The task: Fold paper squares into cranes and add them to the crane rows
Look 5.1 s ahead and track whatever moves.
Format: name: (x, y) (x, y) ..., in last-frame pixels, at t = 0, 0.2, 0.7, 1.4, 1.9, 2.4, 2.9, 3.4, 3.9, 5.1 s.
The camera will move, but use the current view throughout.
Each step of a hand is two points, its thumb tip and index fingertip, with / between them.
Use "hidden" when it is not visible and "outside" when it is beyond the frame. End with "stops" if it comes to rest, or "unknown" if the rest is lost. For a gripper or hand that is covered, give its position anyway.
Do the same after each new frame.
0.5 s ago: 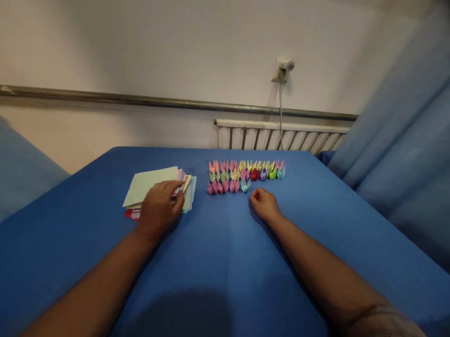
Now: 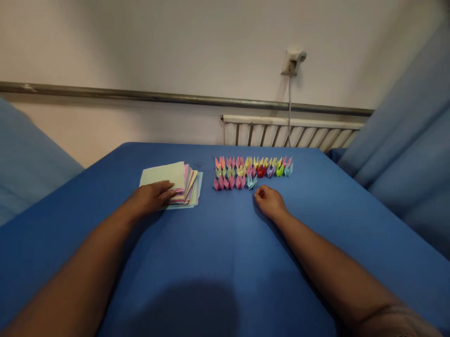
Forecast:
pale green paper square: (163, 178) (163, 176) (164, 173) (205, 190) (238, 223) (228, 208) (235, 204) (236, 199) (236, 201) (235, 221)
left hand: (175, 191)/(174, 188) (170, 188)/(169, 186) (168, 183)/(162, 187) (198, 202)/(206, 201) (220, 221)/(226, 228) (217, 214)/(218, 217) (214, 213)/(222, 215) (211, 202)/(209, 182) (223, 207)/(219, 205) (217, 221)/(220, 197)
right hand: (257, 195)/(256, 197) (257, 194)/(256, 195) (258, 192)/(257, 194) (257, 194)/(257, 196) (254, 192)/(253, 199) (251, 196)/(254, 187) (252, 196)/(253, 197) (252, 197)/(255, 194) (249, 203)/(250, 199) (252, 223)/(247, 216)

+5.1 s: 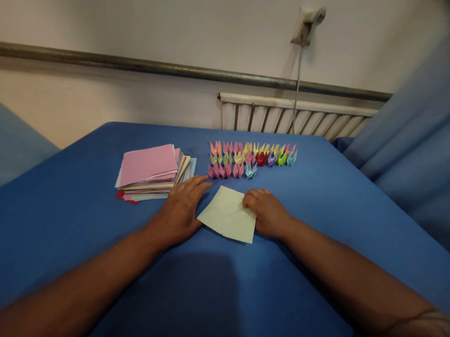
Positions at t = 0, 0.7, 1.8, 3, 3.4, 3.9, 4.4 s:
pale green paper square: (229, 214) (227, 202) (227, 200) (227, 204) (228, 204) (222, 202) (228, 207)
left hand: (209, 213)/(213, 187) (217, 215)/(211, 214) (212, 215)/(214, 210) (218, 211)/(217, 193) (217, 211)/(218, 195) (218, 205)/(216, 187) (218, 209)/(219, 205)
right hand: (249, 215)/(243, 208) (242, 205)/(245, 206) (246, 201)/(250, 205) (241, 211)/(247, 200) (242, 211)/(242, 200) (238, 208)/(238, 209) (238, 208)/(236, 214)

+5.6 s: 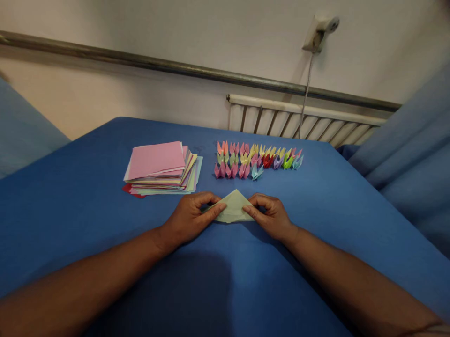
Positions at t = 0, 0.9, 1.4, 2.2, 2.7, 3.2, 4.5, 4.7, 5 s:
pale green paper square: (235, 208) (232, 195) (229, 191) (229, 195) (233, 195) (231, 193) (233, 197) (235, 195) (236, 199)
left hand: (225, 206)/(223, 211) (221, 195)/(221, 189) (226, 221)/(232, 201) (228, 231)/(215, 194) (235, 245)/(234, 207) (237, 244)/(233, 206) (228, 205)/(225, 182) (227, 205)/(228, 181) (231, 213)/(238, 196)
right hand: (245, 208)/(248, 216) (250, 198)/(245, 188) (232, 226)/(226, 205) (232, 225)/(227, 206) (255, 224)/(253, 215) (232, 232)/(228, 205) (246, 204)/(249, 192) (247, 207)/(247, 197) (249, 213)/(243, 210)

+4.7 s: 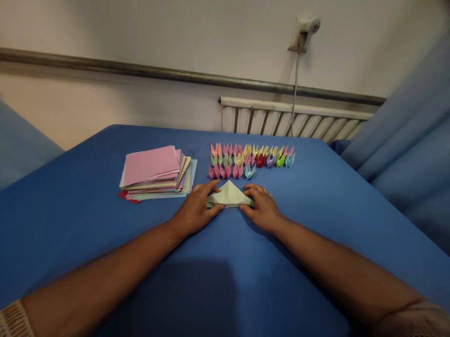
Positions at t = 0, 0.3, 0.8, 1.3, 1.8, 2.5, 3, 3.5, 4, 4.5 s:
pale green paper square: (229, 196) (230, 199) (238, 224) (238, 218) (233, 199) (230, 201) (227, 200) (228, 203) (229, 199) (229, 197)
left hand: (222, 206)/(222, 183) (225, 213)/(232, 196) (219, 219)/(226, 228) (223, 227)/(231, 227) (222, 208)/(220, 209) (219, 209)/(222, 194) (222, 199)/(219, 201) (220, 199)/(217, 205) stops
right hand: (242, 206)/(242, 197) (243, 212)/(238, 209) (244, 201)/(245, 181) (252, 201)/(246, 189) (254, 186)/(248, 195) (242, 207)/(249, 197) (242, 203)/(246, 203) (242, 202)/(246, 209) (243, 199)/(248, 207) (245, 197)/(248, 205)

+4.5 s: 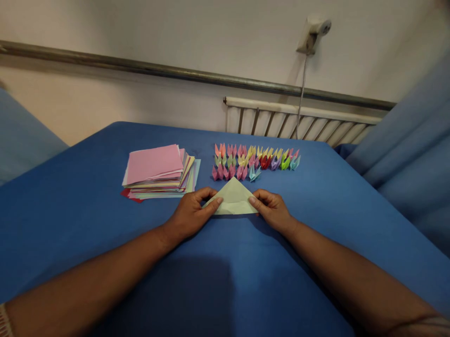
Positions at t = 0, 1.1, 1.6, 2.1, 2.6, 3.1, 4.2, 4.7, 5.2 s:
pale green paper square: (233, 198) (226, 197) (226, 198) (232, 196) (232, 197) (231, 200) (234, 204) (242, 212) (238, 207)
left hand: (223, 199)/(220, 205) (241, 257)/(238, 216) (223, 241)/(212, 204) (242, 242)/(236, 204) (229, 210)/(223, 187) (227, 205)/(226, 183) (227, 198)/(221, 195) (227, 238)/(241, 210) (223, 223)/(233, 201)
right hand: (249, 199)/(252, 208) (235, 224)/(228, 212) (236, 224)/(226, 210) (262, 218)/(256, 215) (243, 211)/(245, 192) (251, 204)/(244, 190) (249, 205)/(249, 191) (257, 207)/(250, 194) (263, 237)/(243, 198)

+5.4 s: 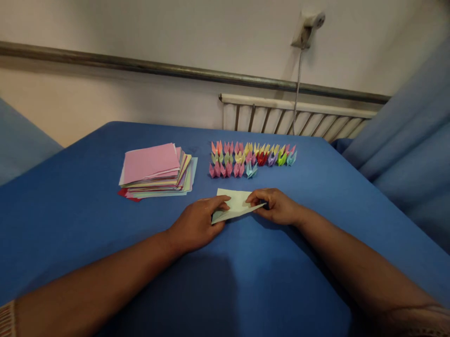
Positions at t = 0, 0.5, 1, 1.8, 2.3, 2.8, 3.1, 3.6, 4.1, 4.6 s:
pale green paper square: (236, 205) (240, 199) (238, 201) (234, 197) (233, 195) (233, 194) (233, 195) (232, 197) (228, 195) (226, 196)
left hand: (221, 221)/(231, 201) (220, 205)/(221, 184) (225, 207)/(226, 195) (223, 195)/(223, 193) (220, 191)/(220, 193) (220, 190)/(219, 193) (220, 190)/(219, 193) (220, 191)/(218, 192) (216, 190)/(215, 189) (241, 245)/(234, 208)
right hand: (254, 211)/(247, 204) (256, 203)/(256, 193) (251, 204)/(257, 194) (248, 198)/(254, 194) (250, 190)/(249, 196) (254, 189)/(254, 199) (253, 190)/(254, 193) (250, 187)/(254, 195) (233, 233)/(226, 204) (232, 235)/(226, 204)

